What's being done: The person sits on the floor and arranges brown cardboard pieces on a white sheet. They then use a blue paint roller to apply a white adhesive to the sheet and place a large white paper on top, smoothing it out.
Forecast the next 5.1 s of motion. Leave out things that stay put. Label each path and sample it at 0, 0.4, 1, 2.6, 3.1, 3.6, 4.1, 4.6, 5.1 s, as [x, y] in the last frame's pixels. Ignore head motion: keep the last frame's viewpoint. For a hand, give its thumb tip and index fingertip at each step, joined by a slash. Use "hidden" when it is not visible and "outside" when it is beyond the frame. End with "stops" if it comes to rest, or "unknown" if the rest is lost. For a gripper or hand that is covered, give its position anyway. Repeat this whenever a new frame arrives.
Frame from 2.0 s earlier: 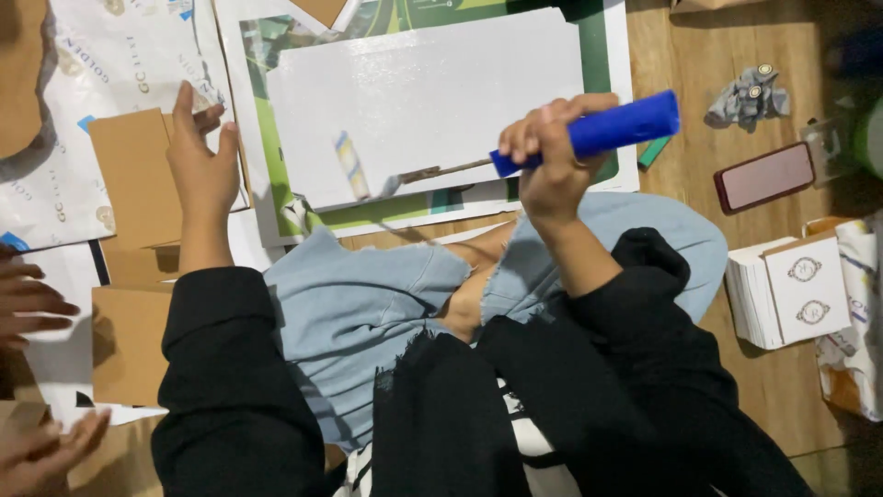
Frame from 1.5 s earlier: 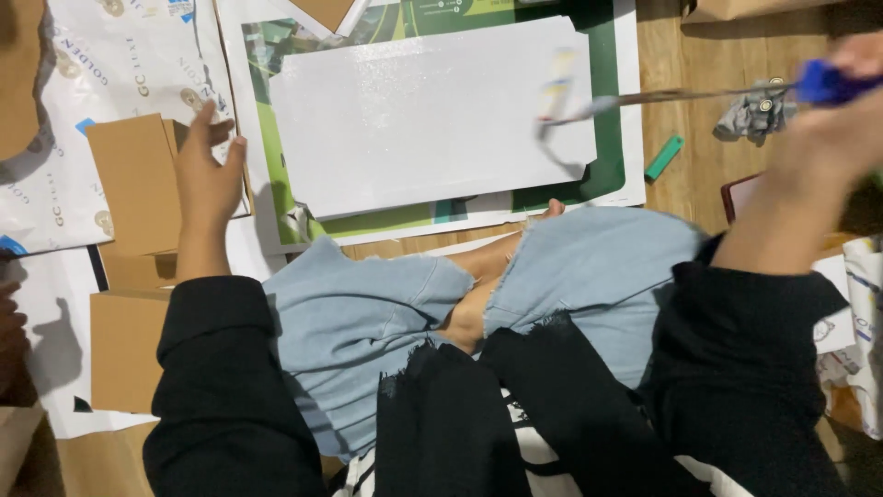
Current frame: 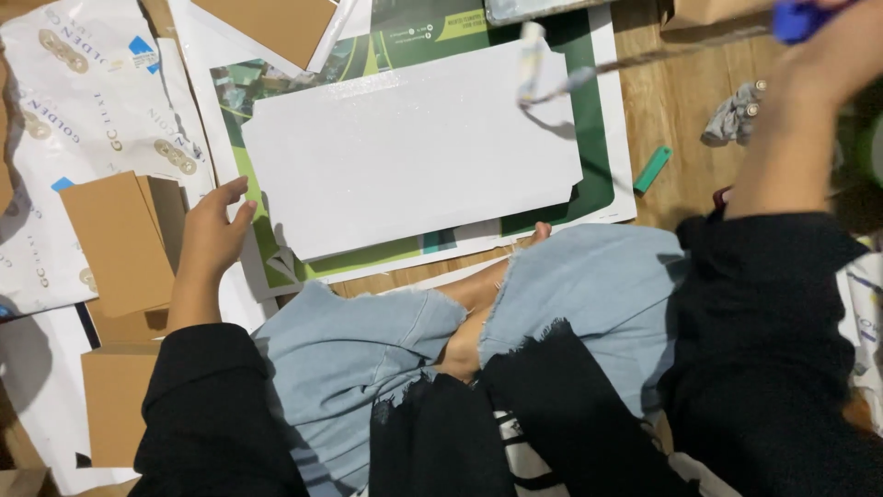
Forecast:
paint roller with blue handle: hidden [677, 163] [426, 240] outside [668, 66] stops
white paper sheet with notched corners: [411, 149] [411, 149] [411, 149] [416, 145] [421, 146] [417, 146] [405, 147] [418, 150] outside
left hand: [249, 199]/[245, 177] [246, 188]/[242, 168] [128, 176]/[124, 161] [283, 177]/[260, 192] [297, 193]/[275, 209] [293, 187]/[272, 203] [257, 177]/[263, 179] [261, 178]/[259, 149] outside

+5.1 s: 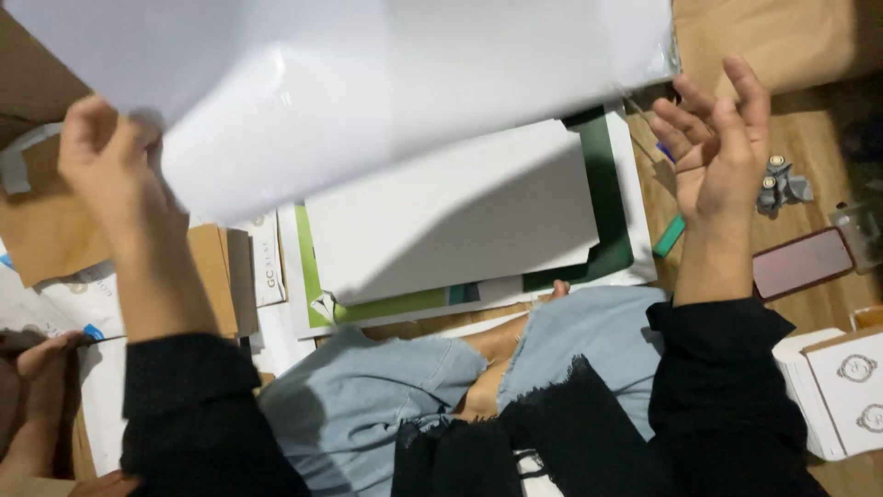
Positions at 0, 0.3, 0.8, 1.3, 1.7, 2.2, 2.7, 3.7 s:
paint roller with blue handle: [664, 148] [664, 148] [664, 148] [680, 136] [607, 145] [627, 28] [635, 49] [731, 184]
white paper sheet with notched corners: [379, 76] [303, 19] [374, 36] [365, 77] stops
left hand: [145, 128]/[125, 104] [286, 95]/[257, 76] [357, 110]/[349, 126] [291, 241]/[275, 238] [310, 263]/[289, 245] [328, 260]/[315, 245] [336, 255]/[327, 245] [341, 257]/[316, 236]
right hand: [725, 98]/[732, 63] [688, 119]/[694, 99] [641, 138]/[624, 156] [755, 149]/[714, 161] [618, 193]/[612, 159] [651, 29]/[691, 13] [639, 69]/[656, 64] [812, 170]/[802, 142]

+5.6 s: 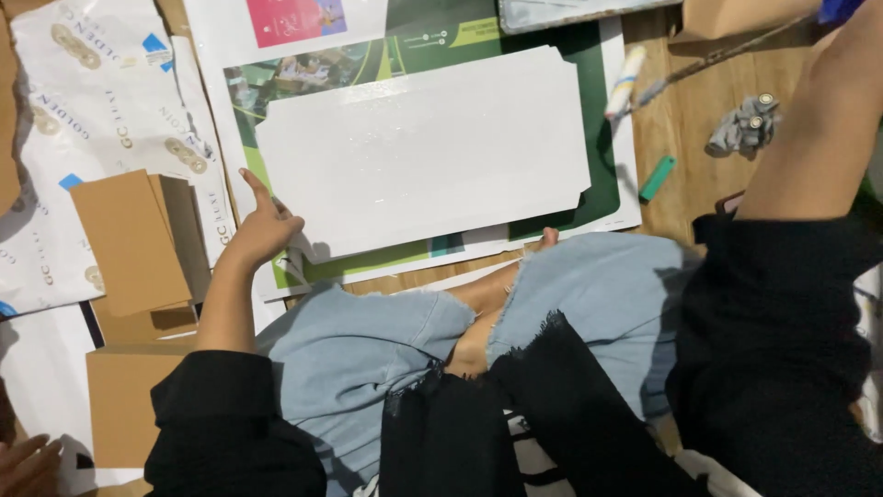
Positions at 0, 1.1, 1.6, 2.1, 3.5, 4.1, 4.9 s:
paint roller with blue handle: [832, 11] [741, 229] [831, 193] [629, 188] [448, 222] [352, 186] [341, 109]
left hand: [309, 238]/[250, 177] [299, 216]/[234, 178] [303, 215]/[239, 172] [282, 186]/[230, 180] [91, 209]/[115, 188] [91, 208]/[113, 185] [121, 202]/[142, 181]
right hand: outside/[851, 3] [803, 182]/[852, 191] outside [678, 130]/[713, 129] [457, 147]/[489, 154] [361, 113]/[393, 119] [355, 29]/[385, 42]

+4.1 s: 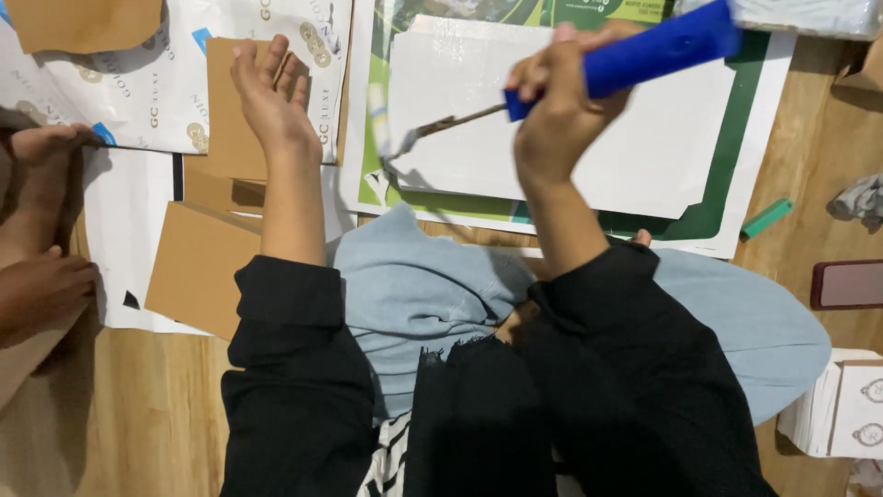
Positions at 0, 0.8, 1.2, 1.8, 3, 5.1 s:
paint roller with blue handle: [516, 104] [523, 30] outside outside outside outside
left hand: [237, 54]/[253, 42] [259, 60]/[276, 49] [342, 79]/[336, 68] [396, 108]/[381, 115] [384, 106]/[380, 122] [394, 112]/[384, 121]
right hand: [562, 28]/[595, 42] outside outside outside outside outside

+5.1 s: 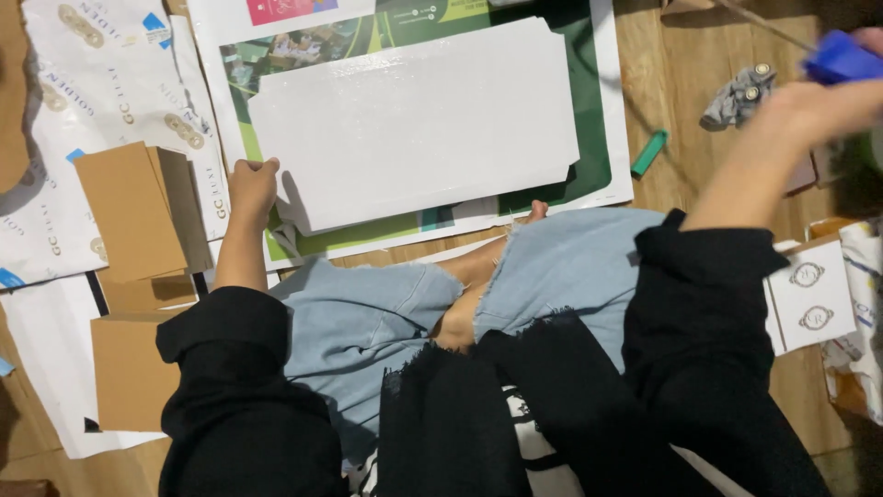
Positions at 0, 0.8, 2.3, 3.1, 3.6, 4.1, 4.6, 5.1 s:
paint roller with blue handle: [825, 61] [660, 45] [660, 45] [660, 45] [660, 45] [660, 45] [671, 36] outside
white paper sheet with notched corners: [414, 124] [416, 126] [407, 136] outside outside outside outside outside
left hand: [270, 159]/[266, 170] [276, 160]/[273, 169] [276, 161]/[256, 164] [183, 48]/[148, 39] [313, 45]/[304, 29] [262, 60]/[244, 44] [192, 57]/[140, 68] [270, 172]/[250, 157]
right hand: outside/[874, 50] [574, 112]/[580, 124] [575, 119]/[539, 78] unknown

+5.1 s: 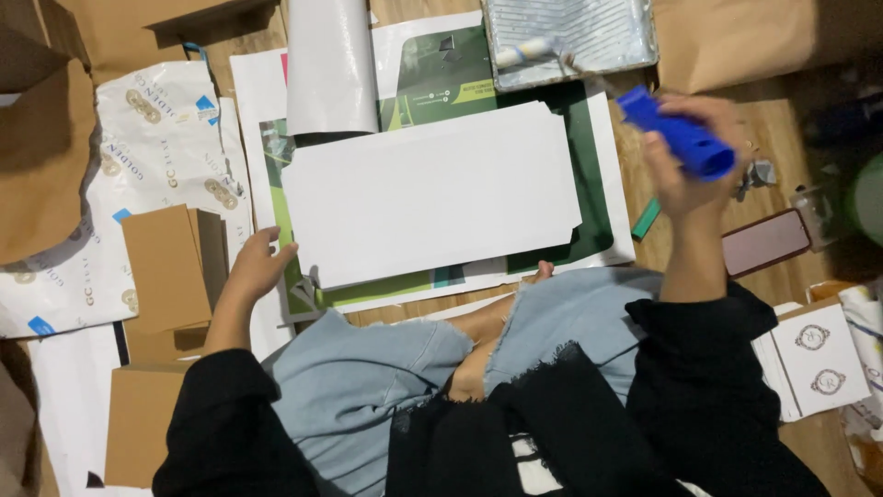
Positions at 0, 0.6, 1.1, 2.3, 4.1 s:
paint roller with blue handle: [637, 106] [566, 46] [592, 86] [635, 110] [671, 194]
left hand: [294, 243]/[277, 228] [334, 253]/[321, 253] [332, 254]/[315, 244] [333, 258]/[314, 244] [314, 246]/[312, 242]
right hand: [650, 133]/[670, 111] [563, 75]/[570, 53] [591, 112]/[593, 96] [640, 136]/[644, 115] [816, 155]/[782, 144]

